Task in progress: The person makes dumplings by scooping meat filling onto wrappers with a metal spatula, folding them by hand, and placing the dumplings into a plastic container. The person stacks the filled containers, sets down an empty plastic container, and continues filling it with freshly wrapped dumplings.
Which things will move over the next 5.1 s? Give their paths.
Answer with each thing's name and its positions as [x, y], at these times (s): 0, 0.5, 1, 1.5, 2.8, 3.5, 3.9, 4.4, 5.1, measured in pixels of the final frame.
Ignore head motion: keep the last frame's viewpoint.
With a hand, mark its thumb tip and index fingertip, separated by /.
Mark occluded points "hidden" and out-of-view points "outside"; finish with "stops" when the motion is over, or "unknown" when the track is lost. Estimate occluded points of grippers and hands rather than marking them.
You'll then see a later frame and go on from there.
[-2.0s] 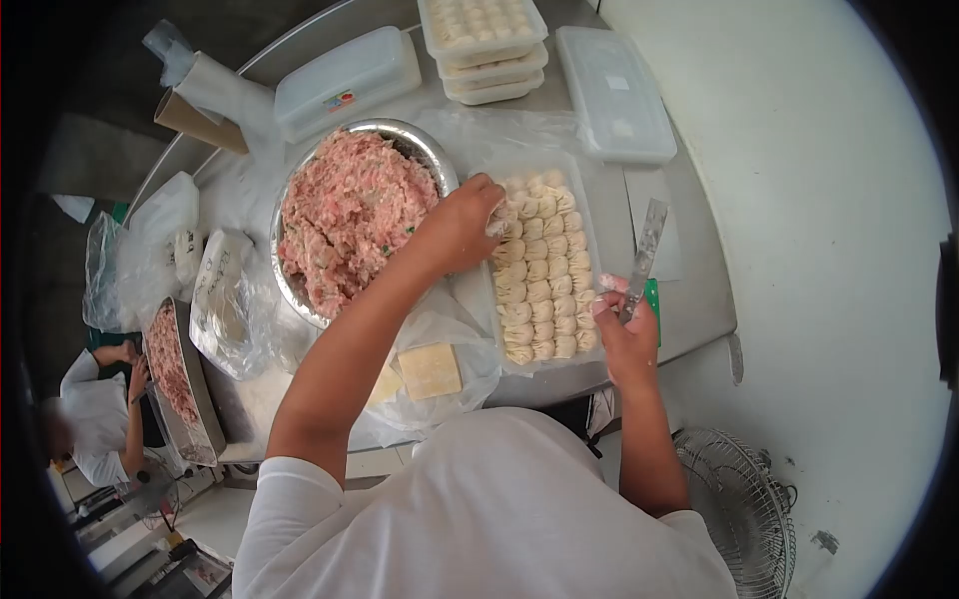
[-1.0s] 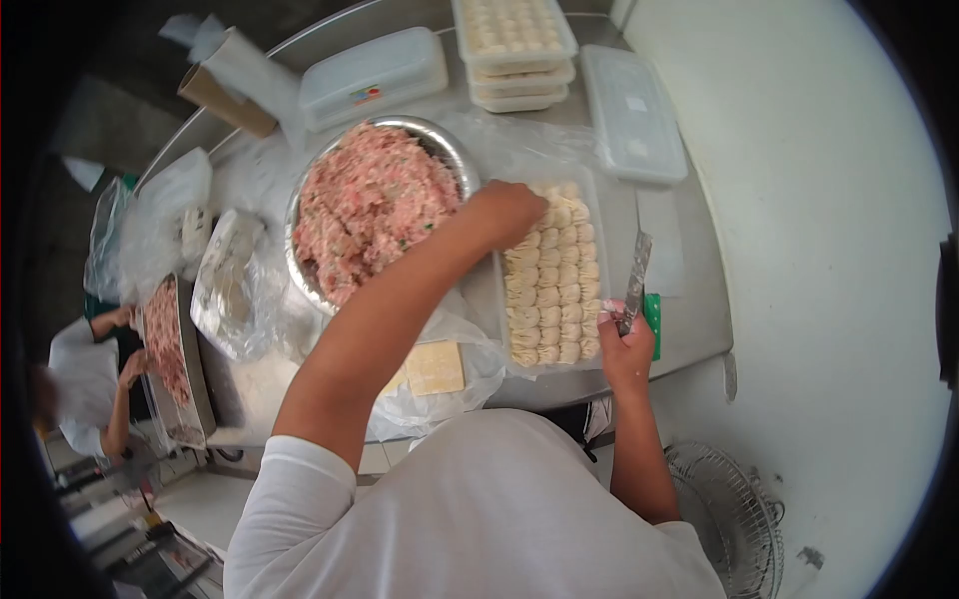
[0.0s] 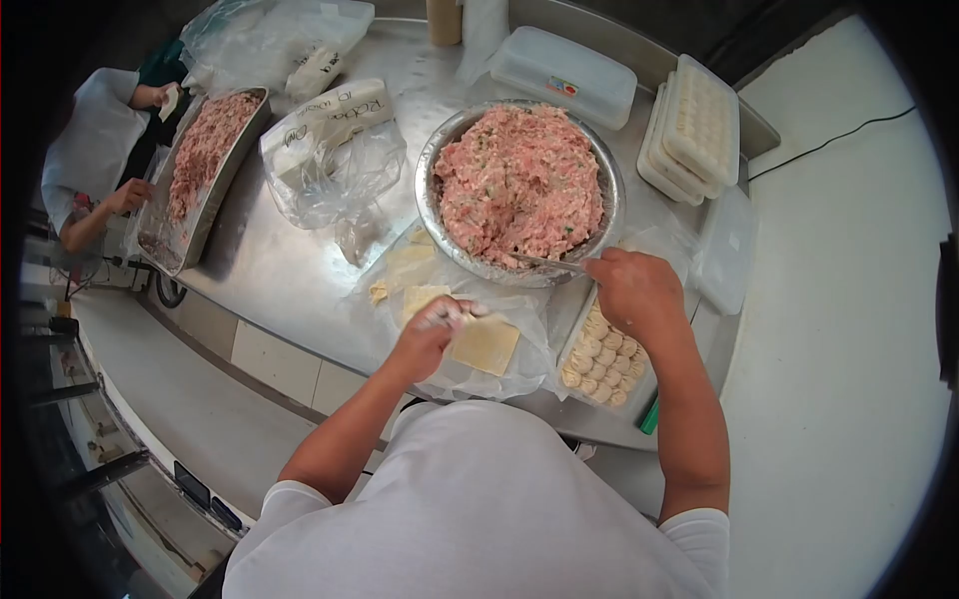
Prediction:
metal spatula: [557, 264] [551, 259] [507, 303] [528, 304] [563, 253] [549, 331] [654, 375] [707, 370] [670, 379]
dumpling wrapper: [477, 317] [467, 319] [468, 293] [475, 286] [440, 259] [508, 296] [558, 309] [644, 368] [663, 278]
left hand: [465, 326]/[465, 319] [452, 295]/[466, 292] [434, 270]/[460, 269] [449, 256]/[480, 251] [406, 230]/[433, 221] [526, 321]/[525, 278] [586, 318]/[584, 313] [644, 371]/[672, 361] [665, 286]/[676, 275]
right hand: [609, 275]/[604, 277] [582, 269]/[572, 258] [564, 334]/[548, 317] [579, 337]/[560, 316] [618, 280]/[606, 267] [598, 378]/[591, 355] [618, 394]/[622, 387] [666, 377]/[662, 363] [639, 384]/[642, 382]

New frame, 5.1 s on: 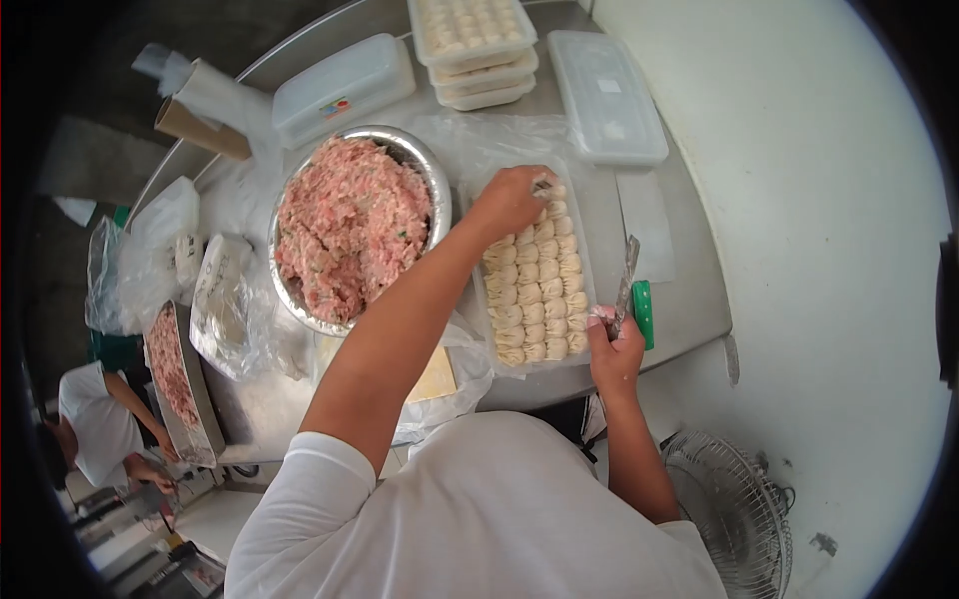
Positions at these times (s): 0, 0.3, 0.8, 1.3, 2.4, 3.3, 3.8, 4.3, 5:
metal spatula: [625, 285] [593, 287] [403, 272] [393, 282] [378, 362] [499, 284] [607, 246] [626, 268] [398, 284]
dumpling wrapper: [435, 374] [435, 374] [430, 365] [390, 361] [346, 348] [444, 315] [522, 225] [535, 195] hidden
left hand: [543, 198]/[550, 176] [524, 226]/[538, 192] [440, 396]/[440, 376] [389, 368]/[392, 360] [299, 359]/[317, 336] [471, 299]/[472, 295] [525, 230]/[529, 212] [521, 203]/[538, 184] [435, 394]/[435, 375]
right hand: [591, 314]/[596, 307] [587, 298]/[586, 275] [435, 257]/[434, 258] [435, 254]/[421, 252] [437, 358]/[408, 352] [466, 343]/[467, 330] [564, 295]/[564, 278] [585, 311]/[586, 299] [429, 268]/[421, 267]

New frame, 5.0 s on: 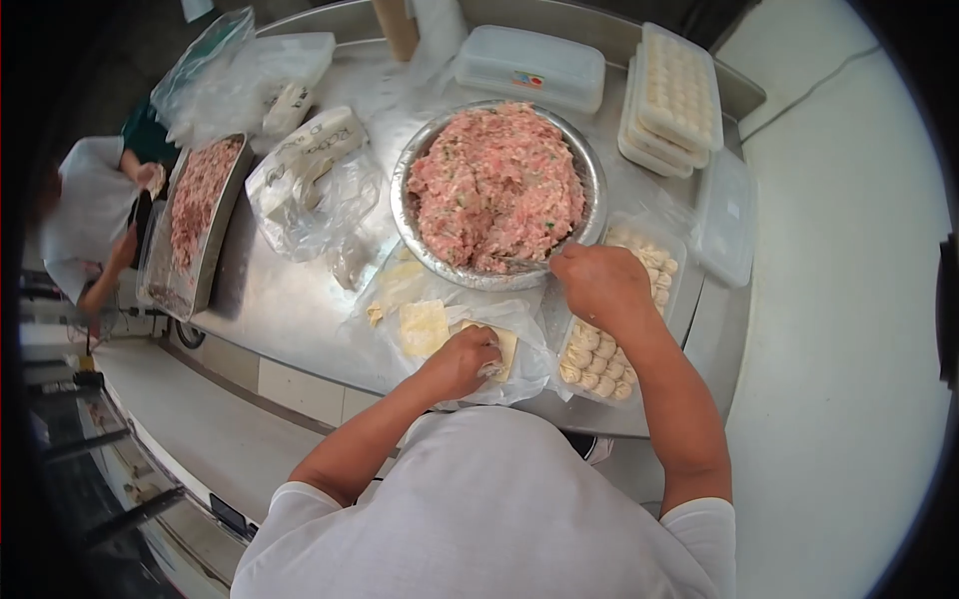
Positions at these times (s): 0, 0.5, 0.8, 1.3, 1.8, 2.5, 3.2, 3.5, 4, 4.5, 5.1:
metal spatula: [539, 265] [524, 254] [528, 271] [519, 306] [493, 327] [588, 342] [693, 331] [697, 357] [681, 341] [531, 352] [527, 324]
dumpling wrapper: [493, 347] [465, 330] [465, 325] [437, 308] [450, 305] [514, 300] [638, 290] [642, 246] hidden hidden hidden
left hand: [486, 374]/[498, 358] [461, 336]/[458, 325] [471, 331]/[472, 326] [412, 287]/[440, 273] [414, 283]/[445, 274] [519, 303]/[530, 286] [631, 295]/[651, 284] [636, 242]/[660, 238] [622, 259]/[645, 255] [461, 342]/[468, 314] [461, 347]/[459, 325]
right hand: [579, 269]/[566, 263] [565, 257]/[562, 252] [572, 276]/[570, 271] [570, 328]/[559, 312] [551, 347]/[533, 332] [627, 373]/[630, 355] [645, 350]/[646, 337] [655, 369]/[658, 359] [643, 364]/[647, 354] [576, 368]/[574, 363] [569, 340]/[566, 330]

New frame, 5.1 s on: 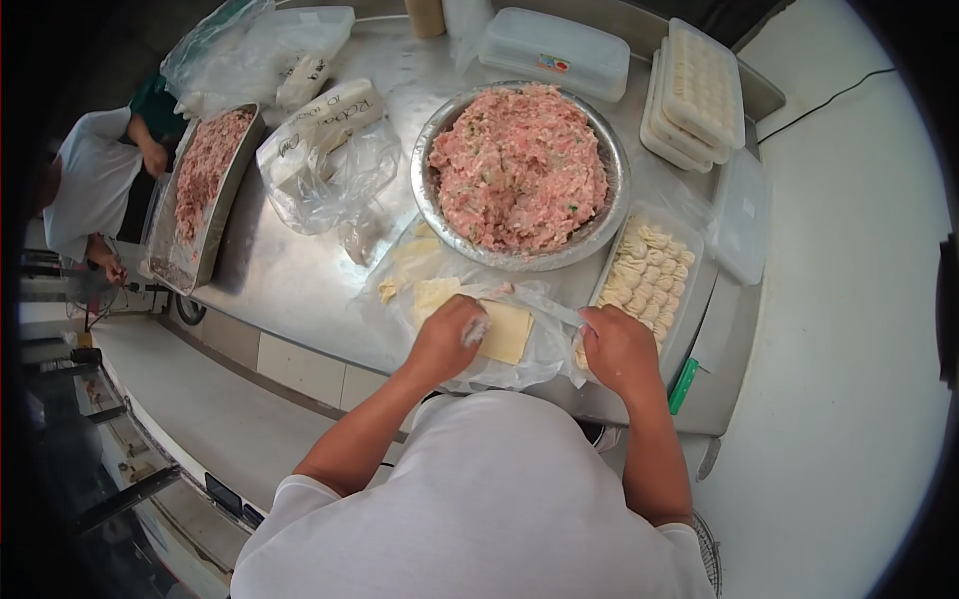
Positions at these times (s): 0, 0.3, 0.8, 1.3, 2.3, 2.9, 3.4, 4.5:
metal spatula: [547, 307] [535, 312] [537, 318] [545, 243] [571, 238] [513, 282] [477, 303] [589, 329]
dumpling wrapper: [505, 332] [505, 332] [505, 332] [505, 327] [509, 332] [498, 326] [432, 289] [515, 293]
left hand: [477, 327]/[477, 305] [475, 318]/[478, 298] [475, 313]/[471, 293] [500, 360]/[512, 344] [495, 361]/[503, 348] [498, 333]/[497, 318] [392, 260]/[427, 244] [532, 304]/[532, 277]
right hand: [589, 325]/[586, 315] [573, 325]/[574, 324] [574, 336]/[570, 322] [589, 249]/[585, 249] [607, 248]/[600, 235] [509, 328]/[526, 305] [542, 330]/[528, 310] [639, 362]/[635, 345]

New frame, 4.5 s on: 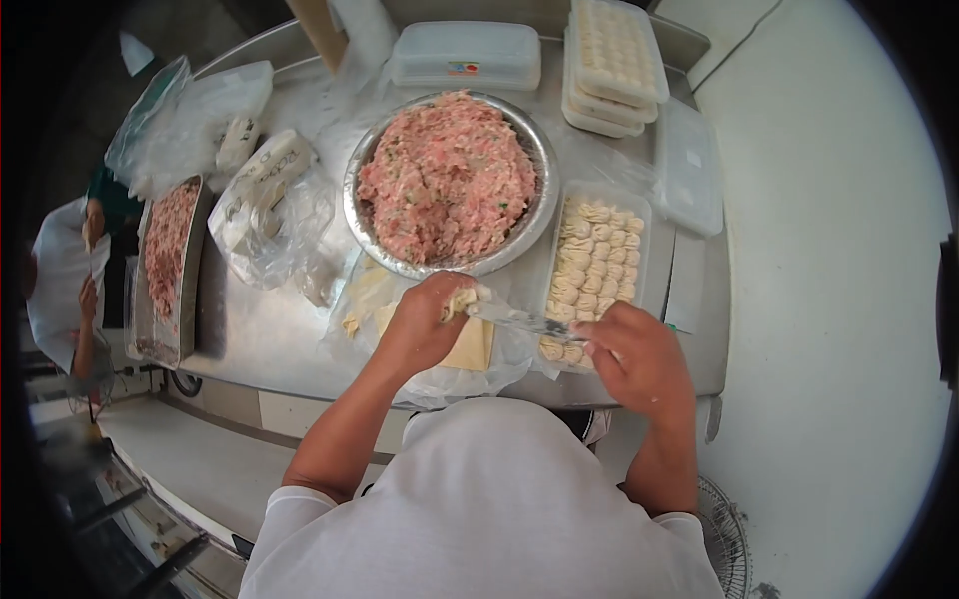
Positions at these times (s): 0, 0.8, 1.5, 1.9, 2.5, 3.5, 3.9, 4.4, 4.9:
metal spatula: [532, 322] [645, 292] [668, 294] [658, 295] [659, 299] [476, 229] [484, 237] [503, 250] [480, 295]
dumpling wrapper: [458, 302] [585, 243] [592, 207] hidden hidden hidden hidden hidden hidden
dumpling wrapper: [470, 346] [470, 346] [470, 346] [470, 346] [470, 346] [413, 321] [412, 319] [408, 307] [414, 282]
left hand: [475, 309]/[469, 284] [579, 247]/[600, 233] [575, 210]/[598, 206] [593, 211]/[613, 206] [620, 259]/[642, 220] [416, 328]/[411, 321] [395, 303]/[403, 290] [380, 299]/[396, 277] [373, 267]/[406, 251]
right hand: [592, 343]/[583, 327] [617, 311]/[618, 297] [636, 317]/[638, 311] [631, 319]/[634, 314] [638, 321]/[640, 314] [522, 227]/[517, 224] [529, 232]/[523, 230] [544, 255]/[529, 244] [548, 311]/[529, 296]

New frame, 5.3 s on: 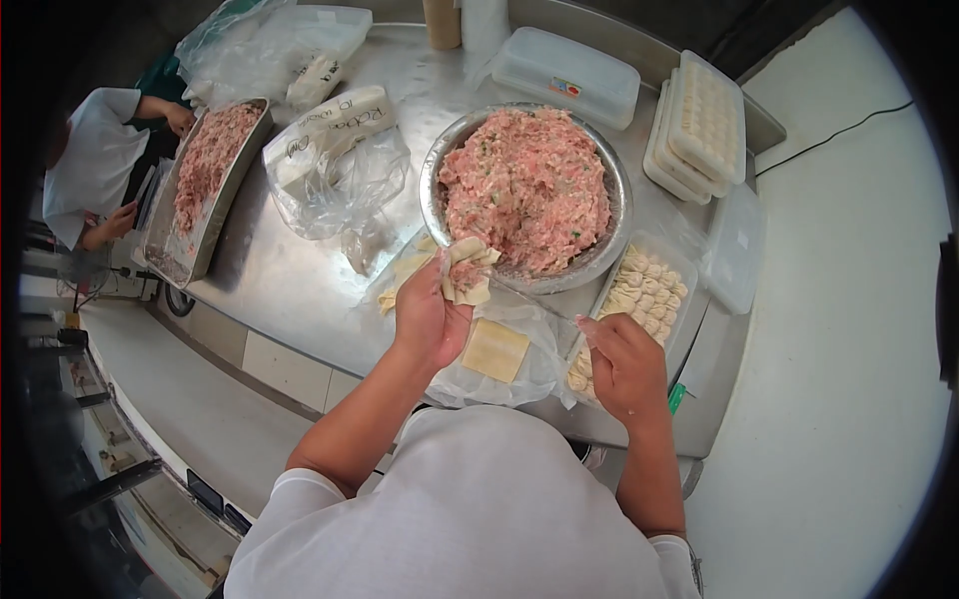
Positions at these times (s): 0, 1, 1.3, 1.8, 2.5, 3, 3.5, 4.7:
metal spatula: [539, 302] [531, 279] [559, 318] [641, 337] [712, 366] [703, 356] [576, 269] [497, 319]
dumpling wrapper: [468, 270] [482, 250] [512, 289] [590, 323] [686, 268] hidden hidden hidden
dumpling wrapper: [494, 350] [494, 350] [494, 350] [494, 350] [494, 350] [494, 350] [503, 346] [465, 313]
left hand: [442, 247]/[475, 238] [446, 233]/[483, 210] [532, 309]/[528, 267] [618, 324]/[619, 326] [686, 274]/[692, 262] [671, 289]/[694, 277] [493, 378]/[508, 365] [429, 286]/[462, 282]
right hand: [594, 339]/[581, 320] [596, 324]/[591, 300] [611, 354]/[605, 337] [601, 369]/[604, 355] [670, 376]/[673, 367] [668, 381]/[670, 371] [606, 276]/[597, 263] [564, 339]/[549, 326]

